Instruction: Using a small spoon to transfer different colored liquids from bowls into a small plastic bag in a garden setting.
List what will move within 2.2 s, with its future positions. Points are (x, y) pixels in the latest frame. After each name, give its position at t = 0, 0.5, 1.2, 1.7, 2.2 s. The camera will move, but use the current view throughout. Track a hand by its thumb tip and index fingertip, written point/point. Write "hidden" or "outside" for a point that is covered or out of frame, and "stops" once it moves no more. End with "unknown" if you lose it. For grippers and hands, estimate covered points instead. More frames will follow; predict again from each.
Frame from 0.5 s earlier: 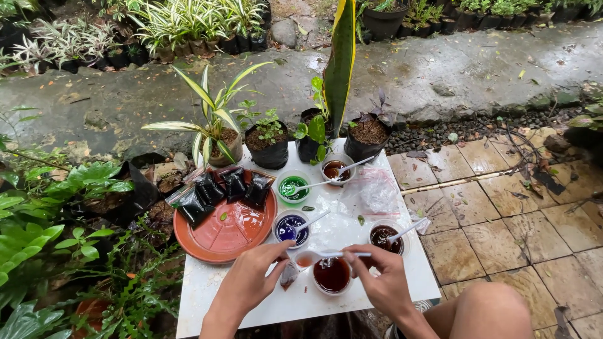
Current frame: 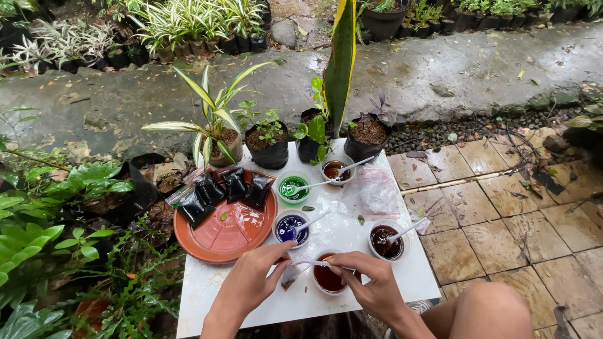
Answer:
white plastic spoon: (316, 263) (317, 268) (322, 261) (348, 241) (346, 261)
right hand: (335, 271)/(329, 261) (332, 273)/(321, 268) (336, 268)/(328, 258) (370, 241)/(364, 236) (356, 250)/(354, 253)

